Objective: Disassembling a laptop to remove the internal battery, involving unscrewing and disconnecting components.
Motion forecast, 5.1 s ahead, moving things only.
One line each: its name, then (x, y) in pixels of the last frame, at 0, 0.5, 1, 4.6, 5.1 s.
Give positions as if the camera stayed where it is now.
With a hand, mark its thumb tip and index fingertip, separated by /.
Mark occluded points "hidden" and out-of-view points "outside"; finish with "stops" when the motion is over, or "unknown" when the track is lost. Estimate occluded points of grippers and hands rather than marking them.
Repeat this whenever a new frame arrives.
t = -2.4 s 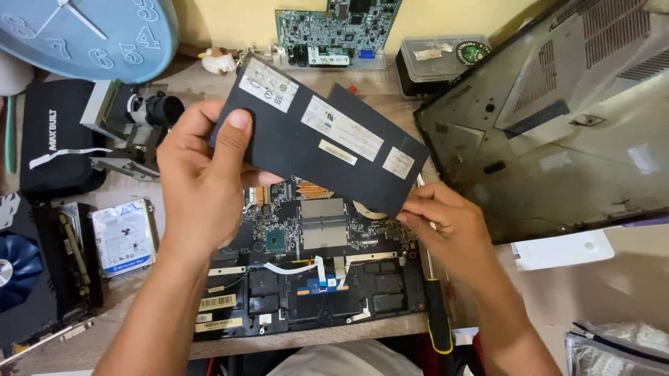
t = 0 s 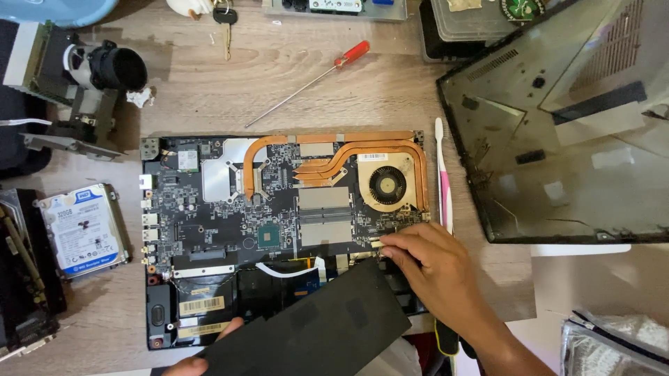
black laptop battery: (308, 330) (308, 330) (309, 327) (353, 346) (292, 187)
right hand: (384, 253)/(381, 238) (385, 249)/(384, 239) (396, 249)/(384, 244) (434, 310)/(438, 311) (396, 229)/(386, 219)

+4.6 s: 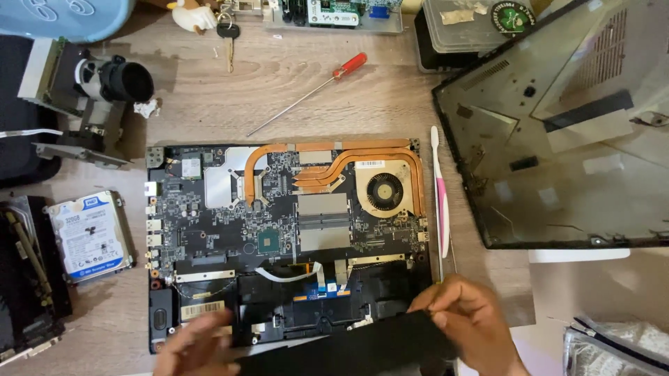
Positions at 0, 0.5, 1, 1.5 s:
black laptop battery: (350, 351) (288, 193) (281, 195) (281, 195)
left hand: (220, 371)/(210, 317) (192, 186)/(218, 179) (191, 180)/(212, 180) (194, 179)/(215, 173)
right hand: (429, 315)/(433, 315) (390, 234)/(381, 225) (381, 242)/(375, 232) (380, 239)/(374, 230)

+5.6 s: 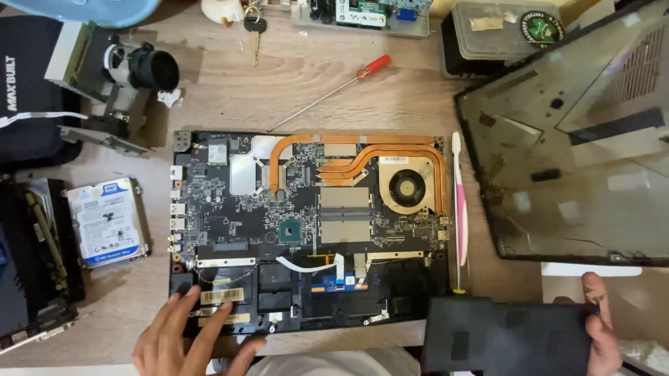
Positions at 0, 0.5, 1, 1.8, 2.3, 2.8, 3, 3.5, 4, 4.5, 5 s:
black laptop battery: (509, 336) (508, 337) (509, 332) (507, 345) (497, 347) (387, 355) (352, 335) (349, 315) (338, 311) (333, 309) (334, 307)
white ribbon cable: (308, 269) (333, 263) (309, 306) (308, 305) (305, 305) (286, 285) stops
left hand: (263, 336)/(230, 302) (316, 287)/(320, 263) (292, 322)/(295, 306) (289, 320)/(298, 303) (288, 321)/(297, 302) (309, 359)/(318, 318) (282, 337)/(292, 313) (284, 317)/(289, 291) (270, 312)/(273, 288) (263, 311)/(268, 286) (262, 308)/(268, 284)
right hand: (659, 323)/(644, 280) (612, 325)/(597, 277) (659, 325)/(632, 272) (605, 324)/(591, 279) (589, 322)/(576, 278) (487, 327)/(479, 267) (466, 285)/(455, 250) (440, 258)/(437, 238) (430, 248)/(428, 238) (427, 251)/(426, 240) (428, 244)/(429, 240)

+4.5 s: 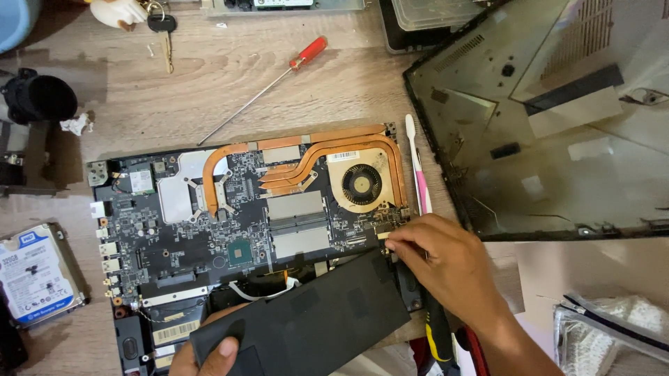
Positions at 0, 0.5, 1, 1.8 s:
right hand: (390, 249)/(389, 238) (391, 242)/(391, 237) (385, 240)/(391, 238) (387, 239)/(385, 224)

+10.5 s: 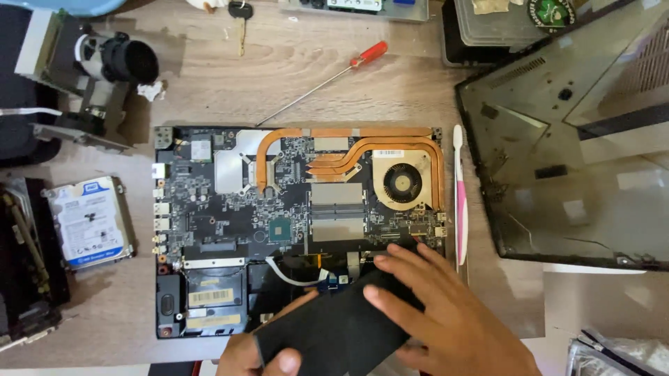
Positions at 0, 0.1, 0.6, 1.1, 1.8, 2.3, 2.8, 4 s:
black laptop battery: (343, 324) (340, 316) (388, 248) (338, 282) (333, 290) (345, 290) (337, 282) (336, 282)
left hand: (280, 349)/(303, 318) (265, 331)/(290, 291) (266, 288)/(282, 270) (251, 301)/(251, 261) (252, 301)/(247, 265) (287, 317)/(265, 267) (290, 307)/(270, 249) (271, 317)/(264, 246)
right hand: (381, 340)/(370, 288) (386, 337)/(371, 271) (419, 331)/(405, 226) (377, 329)/(357, 253) (377, 335)/(361, 274) (407, 321)/(401, 271) (411, 317)/(402, 273) (448, 307)/(445, 265)

